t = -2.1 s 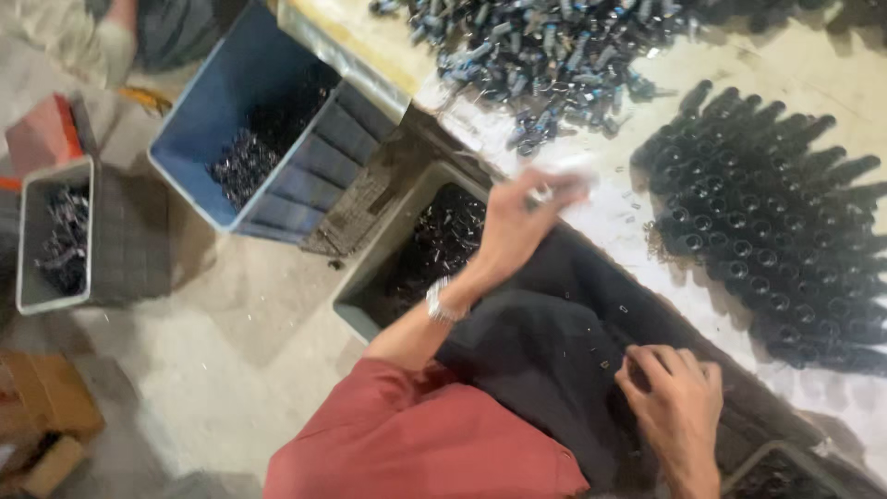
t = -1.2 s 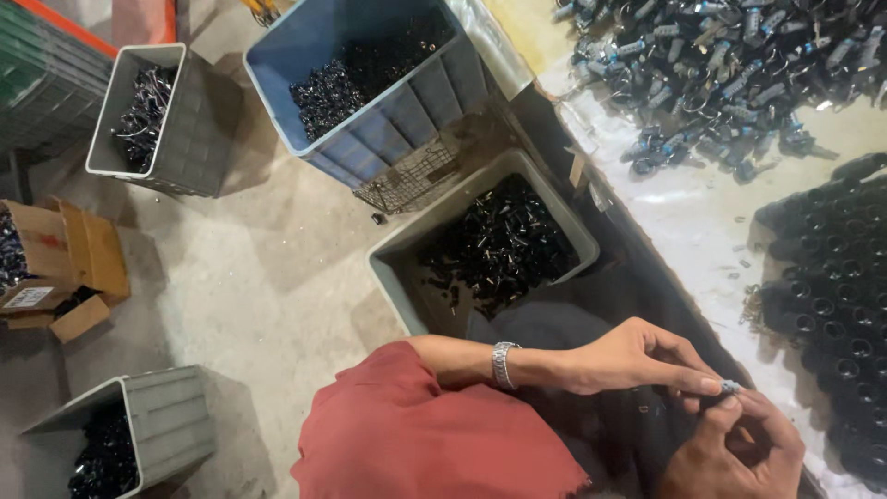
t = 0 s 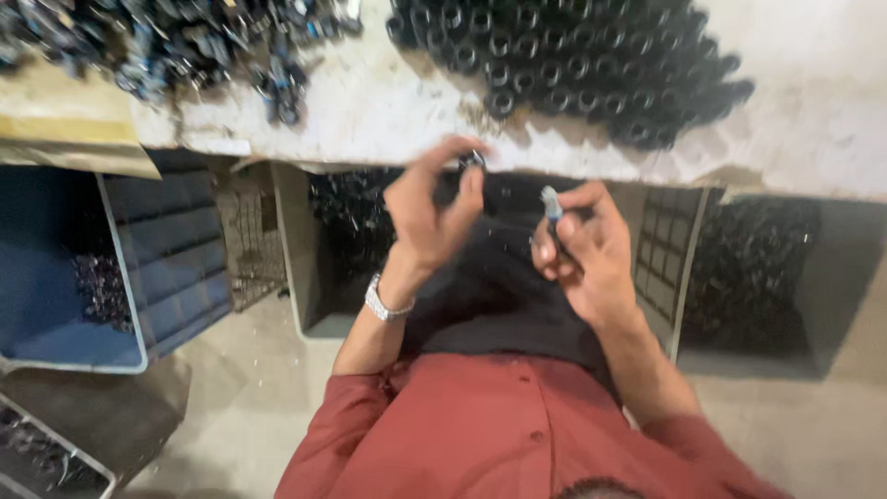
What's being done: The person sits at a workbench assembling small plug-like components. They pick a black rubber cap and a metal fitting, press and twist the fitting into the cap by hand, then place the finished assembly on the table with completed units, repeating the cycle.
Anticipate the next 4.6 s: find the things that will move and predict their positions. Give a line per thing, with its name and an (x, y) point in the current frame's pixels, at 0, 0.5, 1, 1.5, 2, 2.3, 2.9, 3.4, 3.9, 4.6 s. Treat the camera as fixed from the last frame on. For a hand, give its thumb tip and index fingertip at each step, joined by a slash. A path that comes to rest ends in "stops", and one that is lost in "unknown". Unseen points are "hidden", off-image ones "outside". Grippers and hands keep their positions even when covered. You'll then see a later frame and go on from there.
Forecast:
grey-blue metal fitting with key: (552, 207) (523, 249) hidden hidden hidden hidden hidden hidden hidden hidden
black cap: (471, 162) (502, 237) hidden hidden hidden hidden hidden hidden hidden hidden
grey-blue metal fitting with key: hidden hidden hidden (335, 84) (522, 213) (536, 220) (590, 207) (531, 238) hidden hidden
black cap: hidden hidden hidden hidden hidden hidden (499, 163) (516, 231) hidden hidden
grey-blue metal fitting with key: hidden hidden hidden hidden (361, 81) (361, 81) (361, 81) (361, 81) (361, 81) (477, 212)
left hand: (473, 164)/(466, 130) (495, 243)/(513, 191) (317, 129)/(289, 118) (360, 140)/(350, 107) (510, 229)/(506, 215) (517, 247)/(513, 227) (525, 174)/(497, 169) (518, 239)/(532, 210) (344, 219)/(349, 205) (486, 216)/(467, 208)
right hand: (570, 219)/(565, 203) (502, 243)/(496, 223) (504, 191)/(512, 167) (535, 200)/(526, 186) (537, 214)/(543, 208) (544, 221)/(532, 214) (604, 214)/(585, 178) (538, 242)/(535, 230) (509, 205)/(521, 153) (529, 212)/(532, 202)

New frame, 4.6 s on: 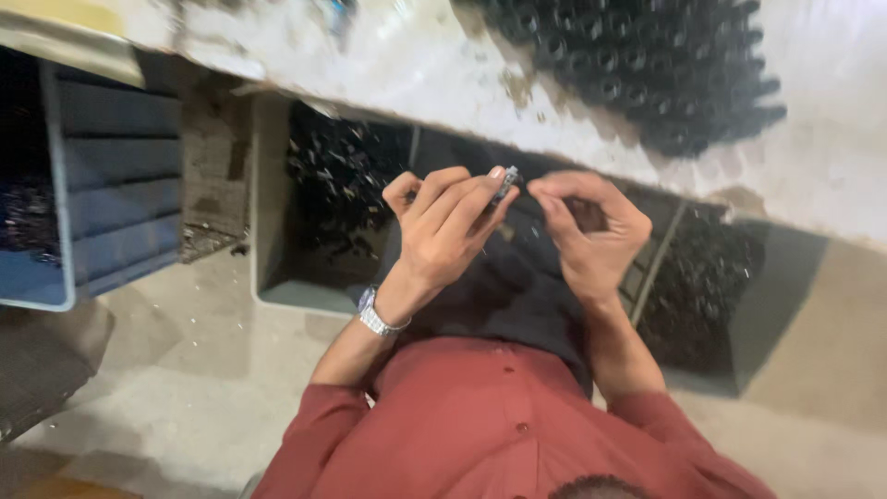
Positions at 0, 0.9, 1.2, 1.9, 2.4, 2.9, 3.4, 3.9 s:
grey-blue metal fitting with key: (504, 183) (601, 195) (567, 179) hidden hidden hidden hidden hidden
black cap: hidden outside (518, 139) hidden hidden hidden hidden hidden
grey-blue metal fitting with key: hidden hidden hidden hidden (418, 22) (524, 192) (576, 210) (595, 197)
left hand: (510, 190)/(497, 177) outside (496, 151)/(524, 106) (364, 175)/(389, 140) (420, 37)/(406, 19) (512, 197)/(522, 204) (476, 100)/(484, 97) outside
right hand: (548, 196)/(555, 185) (615, 197)/(602, 185) (581, 199)/(579, 182) (516, 180)/(546, 136) (562, 192)/(568, 182) (534, 197)/(546, 194) (583, 216)/(579, 196) (601, 211)/(595, 168)

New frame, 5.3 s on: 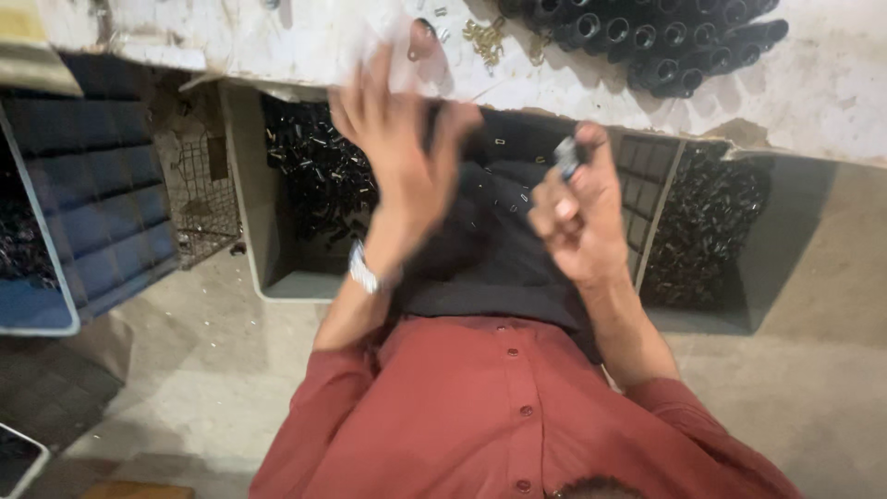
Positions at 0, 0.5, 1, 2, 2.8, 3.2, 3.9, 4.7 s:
grey-blue metal fitting with key: (567, 157) (463, 175) (513, 179) (510, 208) (550, 137) (568, 136) (562, 140) (576, 134)
black cap: (423, 37) (422, 38) (422, 38) (422, 38) outside (416, 8) (442, 47) (450, 21)
left hand: (471, 110)/(434, 63) (462, 186)/(467, 172) (503, 183)/(512, 179) (496, 214)/(494, 203) outside (433, 30)/outside (462, 58)/(450, 6) outside
right hand: (585, 177)/(580, 145) (541, 182)/(541, 165) (557, 192)/(559, 185) (517, 211)/(514, 189) (559, 154)/(548, 103) (574, 156)/(567, 108) (569, 160)/(566, 108) (583, 156)/(581, 105)

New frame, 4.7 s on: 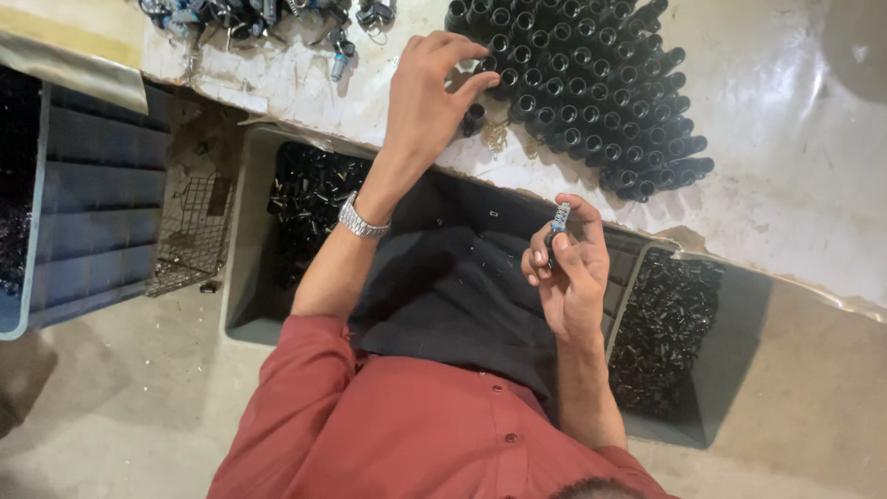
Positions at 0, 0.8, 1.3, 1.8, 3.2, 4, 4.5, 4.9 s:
grey-blue metal fitting with key: (341, 60) (341, 60) (341, 60) (341, 60) (359, 50) (448, 141) (496, 186) (527, 207)
left hand: (493, 78)/(479, 50) (477, 268)/(521, 239) (325, 214)/(338, 186) (486, 143)/(469, 109) (375, 62)/(365, 46) (447, 141)/(460, 128) (477, 186)/(477, 195) (454, 132)/(437, 80)
right hand: (564, 237)/(565, 200) (497, 285)/(491, 268) (436, 181)/(442, 125) (509, 204)/(520, 198) (560, 177)/(562, 169) (538, 179)/(546, 168) (510, 189)/(522, 179) (535, 208)/(532, 197)

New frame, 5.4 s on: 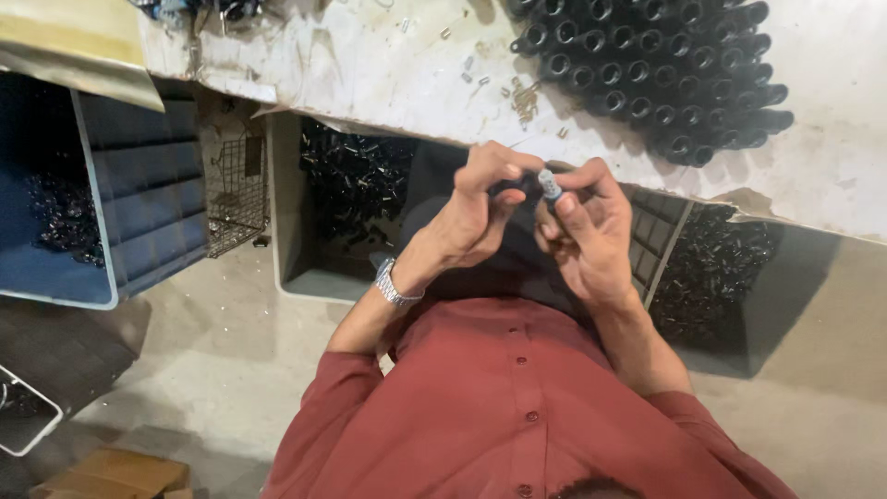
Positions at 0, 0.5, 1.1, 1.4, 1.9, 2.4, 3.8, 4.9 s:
black cap: (516, 183) (478, 230) hidden hidden hidden hidden hidden hidden
grey-blue metal fitting with key: (550, 186) (496, 233) hidden hidden hidden hidden hidden hidden
grey-blue metal fitting with key: hidden hidden outside (389, 25) (532, 192) (544, 209) (535, 221) hidden
left hand: (515, 192)/(509, 177) (487, 208)/(492, 196) outside (395, 37)/outside (510, 189)/(526, 201) (536, 219)/(545, 206) (516, 214)/(538, 188) outside
right hand: (566, 198)/(562, 184) (518, 229)/(523, 195) (571, 204)/(576, 197) (551, 190)/(554, 183) (537, 198)/(553, 193) (557, 215)/(564, 194) (537, 224)/(559, 232) (557, 147)/(561, 139)

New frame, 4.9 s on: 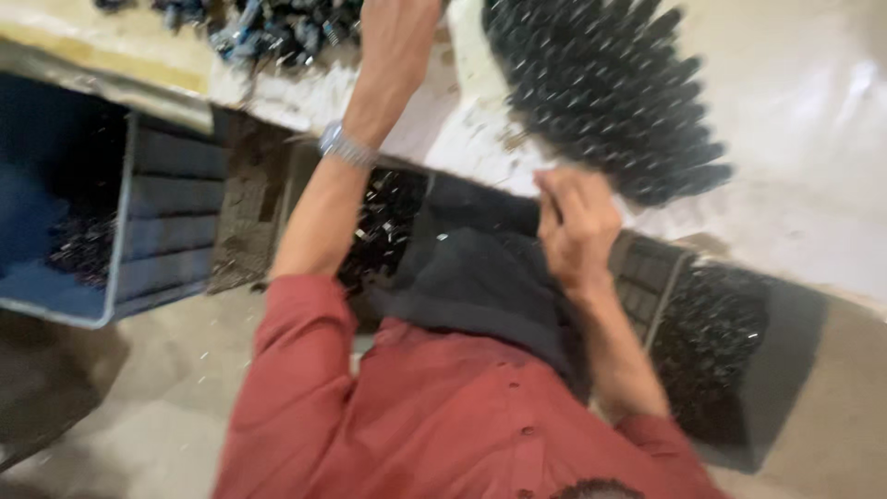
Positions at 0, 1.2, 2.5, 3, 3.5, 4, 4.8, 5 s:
grey-blue metal fitting with key: hidden (528, 244) (430, 236) hidden hidden hidden hidden hidden
grey-blue metal fitting with key: hidden (446, 86) (446, 86) (452, 116) (520, 231) (530, 230) (613, 238) (603, 219)
black cap: hidden hidden hidden hidden hidden hidden (539, 126) (520, 147)
left hand: (426, 22)/(432, 4) (512, 253)/(512, 239) (410, 224)/(419, 196) (441, 125)/(432, 113) (513, 245)/(512, 225) (515, 241)/(516, 227) (529, 149)/(516, 132) (532, 157)/(520, 135)
right hand: (543, 184)/(546, 175) (536, 245)/(539, 233) (501, 239)/(511, 213) (567, 206)/(568, 197) (530, 236)/(543, 230) (535, 241)/(545, 236) (622, 240)/(615, 221) (606, 237)/(601, 205)

